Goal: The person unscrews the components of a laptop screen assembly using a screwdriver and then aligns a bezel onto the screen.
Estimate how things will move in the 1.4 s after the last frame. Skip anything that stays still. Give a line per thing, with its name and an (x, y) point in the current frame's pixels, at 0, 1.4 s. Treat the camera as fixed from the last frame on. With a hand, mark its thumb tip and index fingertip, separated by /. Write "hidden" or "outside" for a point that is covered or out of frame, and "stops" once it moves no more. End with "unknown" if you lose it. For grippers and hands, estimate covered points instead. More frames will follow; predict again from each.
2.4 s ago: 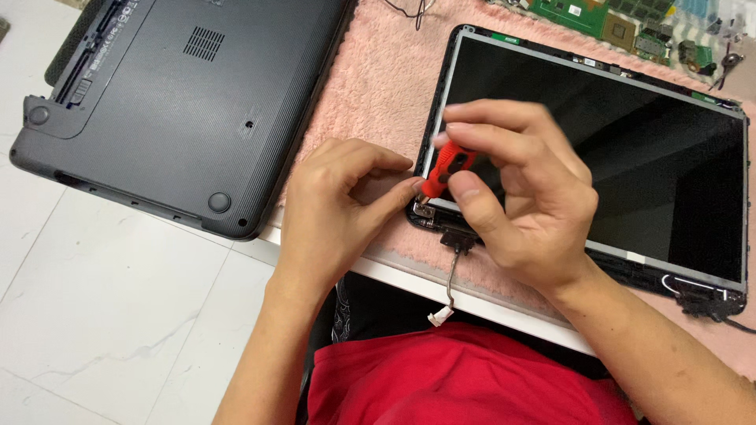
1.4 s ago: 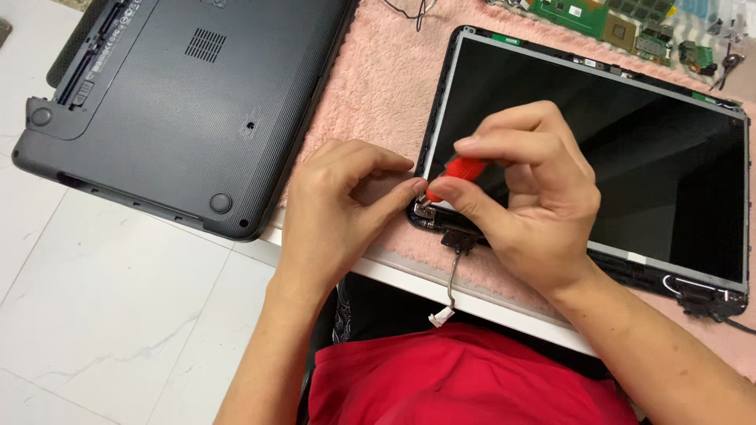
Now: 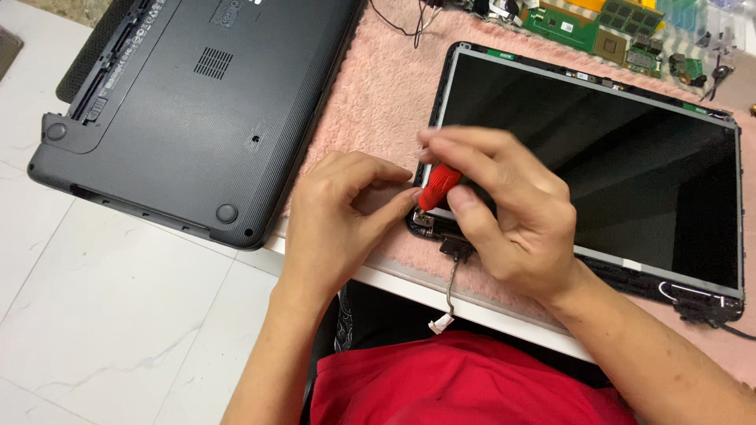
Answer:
right hand: (457, 186)/(436, 147) (414, 210)/(414, 171)

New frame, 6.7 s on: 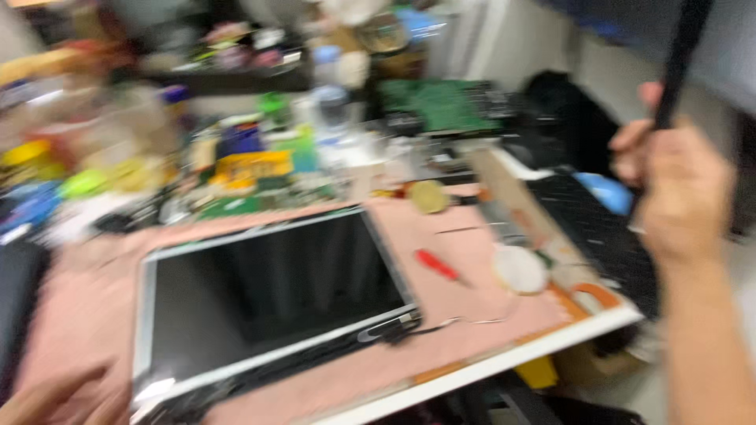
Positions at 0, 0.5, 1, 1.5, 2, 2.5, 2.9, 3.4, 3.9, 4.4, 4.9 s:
black Dell screen bezel: (673, 89) (336, 230) (271, 244) (255, 246) (286, 250) (271, 253) (285, 251) (285, 257) (294, 268) (311, 269) (318, 271)
left hand: (130, 399)/(122, 355) (98, 388)/(131, 360) (129, 376)/(131, 349) (72, 362)/(120, 330) (150, 381)/(162, 333) (141, 379)/(149, 336) (147, 381)/(150, 333) (159, 383)/(146, 351) (141, 386)/(148, 370) (143, 389)/(147, 374) (157, 386)/(157, 375)
right hand: (666, 137)/(658, 98) (336, 346)/(301, 307) (269, 367)/(237, 333) (311, 328)/(287, 304) (305, 362)/(282, 318) (415, 257)/(417, 215) (413, 274)/(402, 244) (413, 286)/(404, 247) (419, 288)/(417, 249) (436, 287)/(432, 256) (446, 289)/(446, 254)

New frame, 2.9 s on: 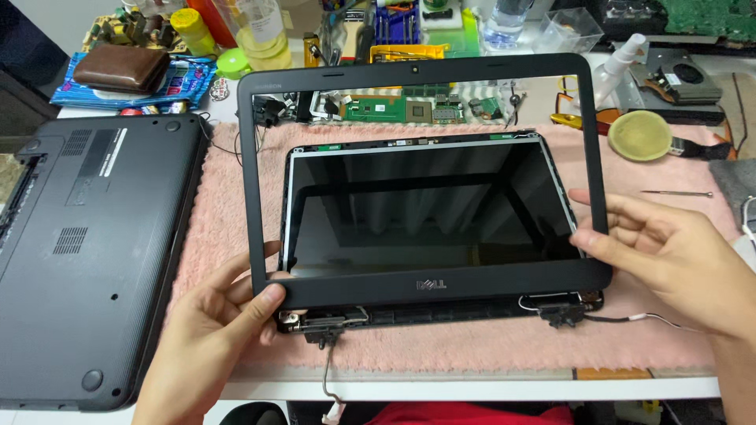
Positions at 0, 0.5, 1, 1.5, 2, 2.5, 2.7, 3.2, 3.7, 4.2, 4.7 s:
black Dell screen bezel: (425, 181) (423, 188) (432, 202) (445, 205) (452, 209) (419, 226) (417, 228) (420, 231) (419, 223) (423, 213) (419, 228)
left hand: (279, 295)/(280, 244) (289, 299)/(276, 261) (274, 297)/(277, 280) (277, 303)/(278, 286) (289, 302)/(287, 288) (276, 297)/(270, 277) (273, 298)/(264, 280) (279, 313)/(265, 292) (282, 306)/(266, 280) (280, 305)/(266, 271) (278, 318)/(268, 293)
right hand: (585, 240)/(571, 195) (577, 252)/(569, 199) (583, 256)/(586, 205) (587, 253)/(587, 213) (600, 259)/(609, 214) (578, 261)/(580, 225) (578, 263)/(580, 222) (583, 269)/(584, 210) (499, 344)/(480, 278) (488, 321)/(477, 282) (478, 322)/(478, 288)

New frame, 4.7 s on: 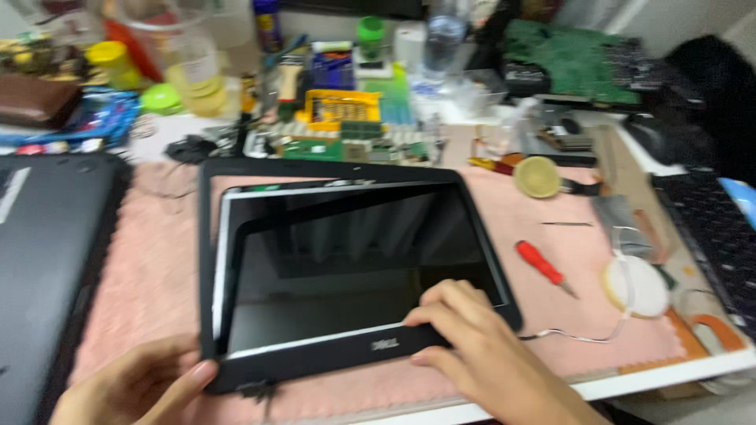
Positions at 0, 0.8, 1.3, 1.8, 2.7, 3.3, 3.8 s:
black Dell screen bezel: (354, 269) (360, 249) (360, 259) (366, 264) (366, 263) (380, 264) (370, 264)
left hand: (207, 375)/(196, 347) (207, 372)/(197, 344) (203, 365)/(197, 333) (207, 367)/(203, 343) (209, 369)/(196, 360) (226, 234)/(213, 221) (220, 203)/(215, 203)
right hand: (411, 358)/(410, 326) (485, 238)/(503, 245) (486, 243)/(489, 206) (484, 242)/(484, 210) (484, 237)/(485, 208) (486, 239)/(491, 211) (481, 243)/(484, 214)

